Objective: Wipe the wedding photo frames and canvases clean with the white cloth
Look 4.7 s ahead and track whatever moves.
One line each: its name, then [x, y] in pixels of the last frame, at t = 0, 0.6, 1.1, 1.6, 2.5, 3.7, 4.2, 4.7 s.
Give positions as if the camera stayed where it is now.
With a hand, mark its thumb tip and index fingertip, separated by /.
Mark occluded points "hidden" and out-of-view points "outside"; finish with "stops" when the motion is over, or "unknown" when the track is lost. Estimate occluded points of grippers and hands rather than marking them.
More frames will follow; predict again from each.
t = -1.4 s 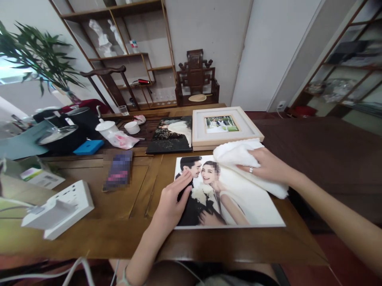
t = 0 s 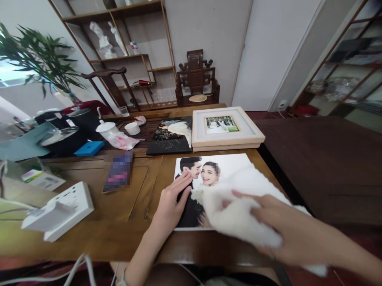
white cloth: [248, 213] [232, 165] [232, 233] [224, 162] [227, 159] [202, 167] [244, 169] [244, 171]
right hand: [256, 237]/[245, 230] [221, 164]/[223, 165] [248, 277]/[233, 261] [219, 175]/[221, 176] [217, 166]/[219, 169] [192, 165]/[196, 166] [237, 164]/[238, 167] unknown

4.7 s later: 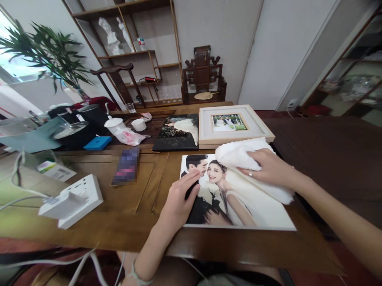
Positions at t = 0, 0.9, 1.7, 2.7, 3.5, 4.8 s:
white cloth: [253, 169] [252, 173] [253, 198] [250, 182] [239, 208] [218, 164]
left hand: [199, 185]/[204, 175] [199, 184]/[201, 171] [196, 183]/[199, 172] [194, 182]/[199, 172] [194, 182]/[200, 170] [175, 171]/[174, 161]

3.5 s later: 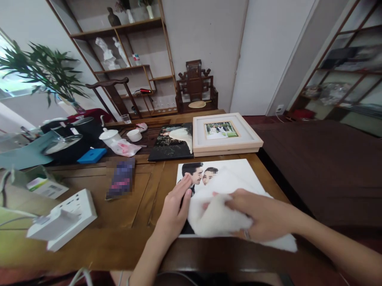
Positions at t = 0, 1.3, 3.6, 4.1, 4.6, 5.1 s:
white cloth: [233, 214] [212, 172] [291, 184] [246, 187] [241, 183] [243, 179]
white wedding portrait board with yellow stand: [227, 197] [227, 197] [215, 201] [217, 202] [214, 199] [214, 199]
left hand: [189, 191]/[195, 179] [170, 181]/[169, 171] [177, 188]/[181, 190] [185, 191]/[179, 187] [182, 195]/[169, 187] [182, 194]/[184, 180]
right hand: [231, 233]/[224, 224] [210, 192]/[209, 191] [293, 209]/[279, 183] [272, 224]/[251, 225] [262, 217]/[244, 219] unknown

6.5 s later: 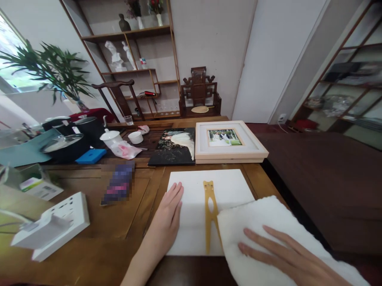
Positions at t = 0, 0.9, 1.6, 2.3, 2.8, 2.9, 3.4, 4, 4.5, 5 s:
white cloth: [272, 242] [266, 239] [259, 244] [225, 199] [214, 194] [213, 186] [214, 238] [208, 186] [215, 212] [198, 181]
right hand: [274, 282]/[244, 258] [284, 274]/[249, 260] [272, 276]/[232, 257] [222, 231]/[202, 221] [214, 224]/[195, 212] [210, 206]/[193, 196] outside [202, 216]/[188, 206] [208, 235]/[195, 219] [183, 179]/[184, 180]

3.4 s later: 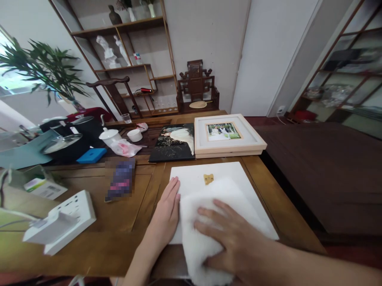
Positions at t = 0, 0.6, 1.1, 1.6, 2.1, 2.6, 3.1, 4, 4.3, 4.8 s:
white cloth: [215, 226] [208, 179] [215, 203] [198, 174] [258, 203] [243, 174] [274, 242] [273, 235] [273, 224] [268, 215]
right hand: [215, 279]/[206, 271] [203, 207]/[189, 199] [209, 224]/[196, 210] [183, 173]/[185, 174] [276, 228]/[246, 215] [243, 183]/[229, 172] outside [288, 263]/[269, 272] [290, 251]/[259, 241] [285, 245]/[253, 239]

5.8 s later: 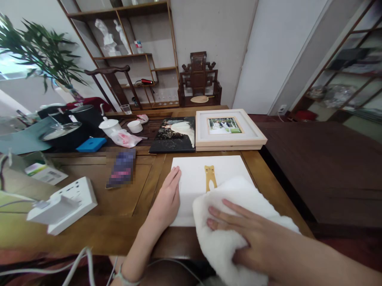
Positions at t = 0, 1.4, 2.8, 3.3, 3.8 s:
white cloth: [236, 226] [203, 191] [251, 171] [241, 166] hidden
right hand: [252, 273]/[227, 264] [200, 219]/[187, 210] [240, 167]/[239, 168] [236, 173]/[228, 166] unknown

